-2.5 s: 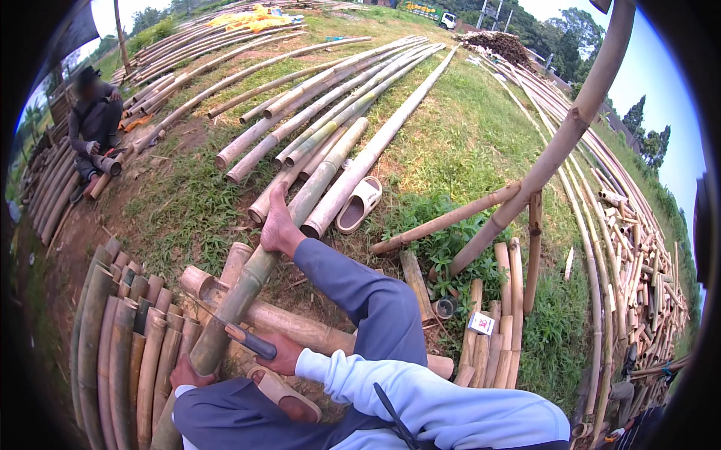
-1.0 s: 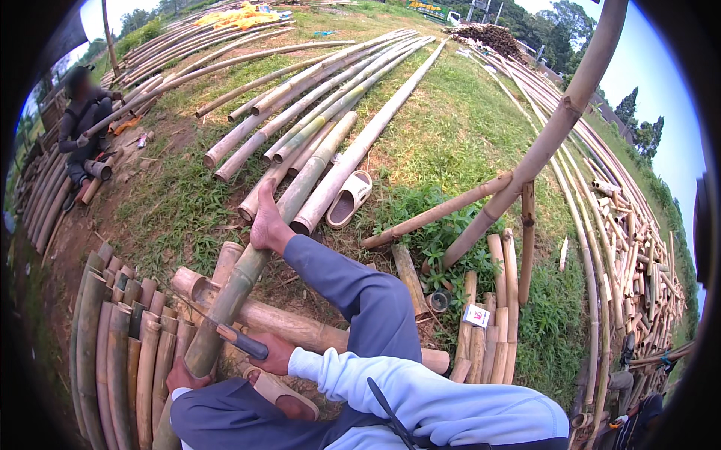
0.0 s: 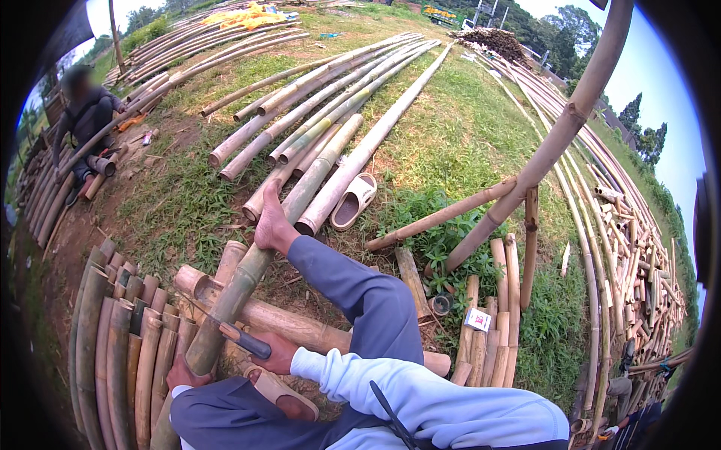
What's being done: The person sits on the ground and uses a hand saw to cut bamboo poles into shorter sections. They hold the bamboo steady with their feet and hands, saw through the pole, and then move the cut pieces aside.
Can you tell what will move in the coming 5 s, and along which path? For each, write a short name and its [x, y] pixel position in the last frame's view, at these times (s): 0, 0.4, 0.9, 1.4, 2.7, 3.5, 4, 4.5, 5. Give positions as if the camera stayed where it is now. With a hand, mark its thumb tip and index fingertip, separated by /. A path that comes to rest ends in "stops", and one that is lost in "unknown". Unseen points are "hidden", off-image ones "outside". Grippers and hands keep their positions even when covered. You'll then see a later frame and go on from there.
hand saw with dark handle: [224, 326] [225, 326] [224, 326] [223, 326] [227, 325] [261, 340] [225, 328] [220, 328] [299, 368]
right hand: [253, 358]/[251, 349] [252, 357]/[252, 348] [251, 358]/[251, 347] [250, 359]/[250, 348] [254, 357]/[252, 345] [291, 370]/[285, 359] [252, 358]/[252, 349] [252, 356]/[252, 345] [348, 404]/[337, 390]

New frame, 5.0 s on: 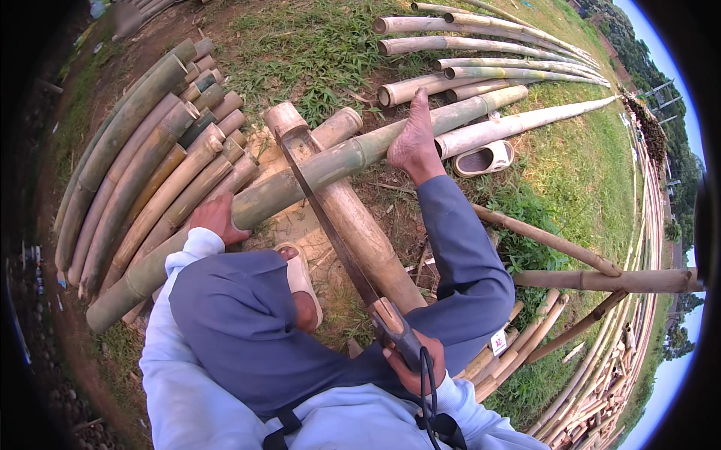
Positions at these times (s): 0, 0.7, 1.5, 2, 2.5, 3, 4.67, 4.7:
hand saw with dark handle: [363, 287] [321, 202] [349, 252] [312, 185] [315, 192] [351, 229] [349, 256] [340, 233]
long green bamboo pole: [315, 172] [305, 177] [302, 178] [298, 180] [306, 180] [326, 171] [316, 178] [317, 176]
left hand: [245, 232]/[226, 202] [249, 229]/[230, 201] [247, 232]/[228, 204] [254, 229]/[233, 199] [254, 232]/[232, 205] [265, 224]/[246, 195] [250, 235]/[232, 207] [252, 234]/[233, 206]
right hand: [386, 355]/[386, 335] [343, 271]/[344, 255] [369, 318]/[370, 300] [319, 243]/[327, 229] [321, 246]/[326, 228] [361, 290]/[367, 279] [372, 317]/[375, 305] [363, 298]/[366, 287]

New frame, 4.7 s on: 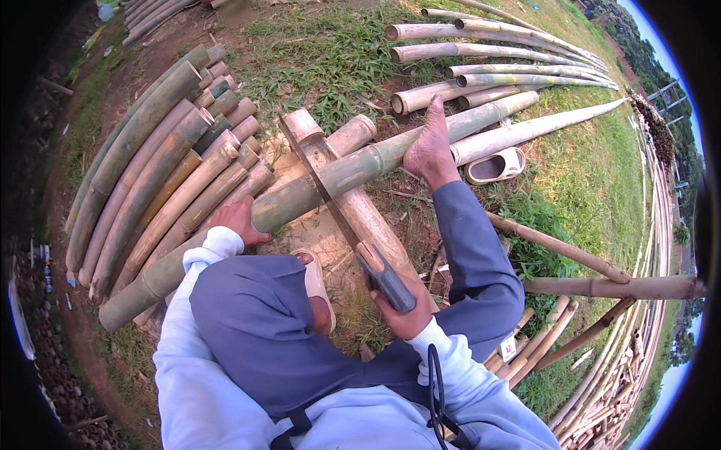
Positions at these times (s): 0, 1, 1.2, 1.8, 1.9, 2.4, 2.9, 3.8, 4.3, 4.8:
hand saw with dark handle: [353, 236] [333, 205] [336, 208] [319, 205] [322, 207] [368, 289] [320, 212] [354, 254] [331, 223] [370, 284]
long green bamboo pole: [329, 180] [330, 181] [328, 185] [310, 185] [311, 187] [311, 188] [311, 187] [318, 185] [315, 188] [312, 184]
right hand: [375, 300]/[379, 290] [349, 267]/[353, 252] [353, 264]/[356, 249] [336, 258]/[340, 242] [338, 259]/[342, 243] [394, 356]/[396, 343] [335, 271]/[340, 252] [372, 311]/[373, 299] [345, 278]/[350, 264] [392, 348]/[397, 336]

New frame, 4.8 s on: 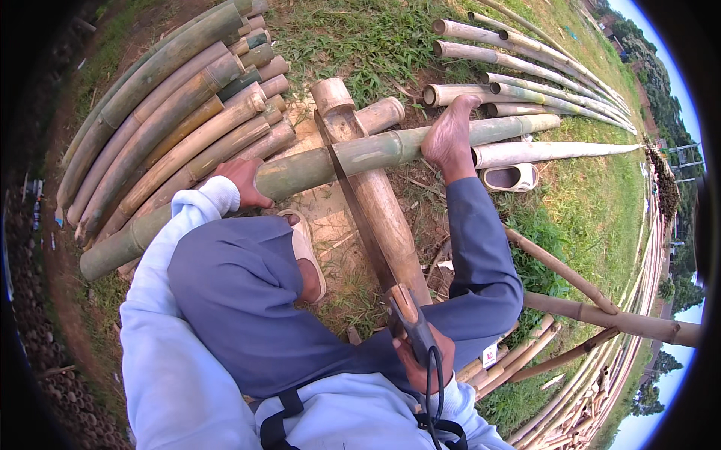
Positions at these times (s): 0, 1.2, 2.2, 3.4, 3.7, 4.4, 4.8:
hand saw with dark handle: [383, 273] [344, 191] [344, 186] [342, 182] [345, 195] [346, 187] [346, 183]
long green bamboo pole: [336, 161] [338, 159] [339, 159] [340, 164] [339, 164] [342, 162] [316, 168]
right hand: [394, 341]/[402, 330] [348, 256]/[358, 239] [352, 248]/[359, 234] [354, 249]/[358, 236] [350, 257]/[358, 240] [361, 245]/[365, 236] [363, 239]/[365, 232]

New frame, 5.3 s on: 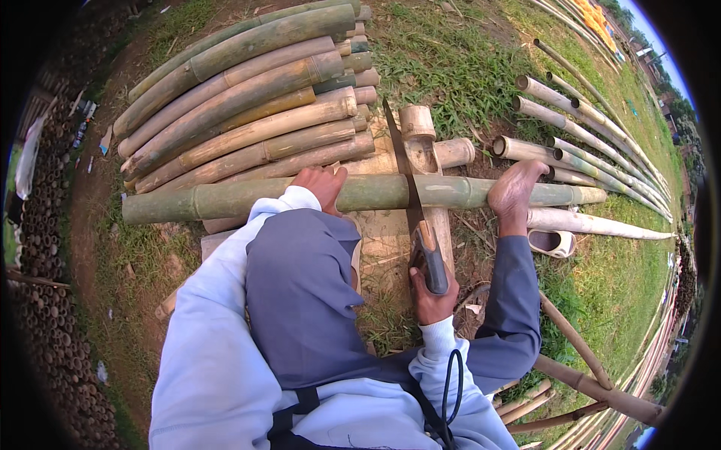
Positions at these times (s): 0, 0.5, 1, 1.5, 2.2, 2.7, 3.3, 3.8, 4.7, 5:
hand saw with dark handle: [416, 216] [472, 273] [430, 282] [430, 284] [431, 295] [430, 288] stops
long green bamboo pole: [391, 191] [404, 185] [407, 185] [404, 177] [412, 178] [400, 179] [400, 179] [400, 179] [400, 179] [409, 179]
left hand: [337, 216]/[337, 170] [335, 212]/[332, 173] [330, 204]/[333, 171] [332, 194]/[340, 164] [332, 191]/[346, 145] [354, 411]/[410, 393] [358, 394]/[404, 381] [348, 387]/[389, 374] [237, 187]/[231, 170] [330, 194]/[326, 146]
right hand: [414, 272]/[422, 261] [454, 348]/[464, 339] [428, 346]/[435, 345] [423, 351]/[431, 349] [425, 356]/[432, 355] [420, 351]/[428, 345] [422, 354]/[430, 348] [423, 355]/[433, 345] stops

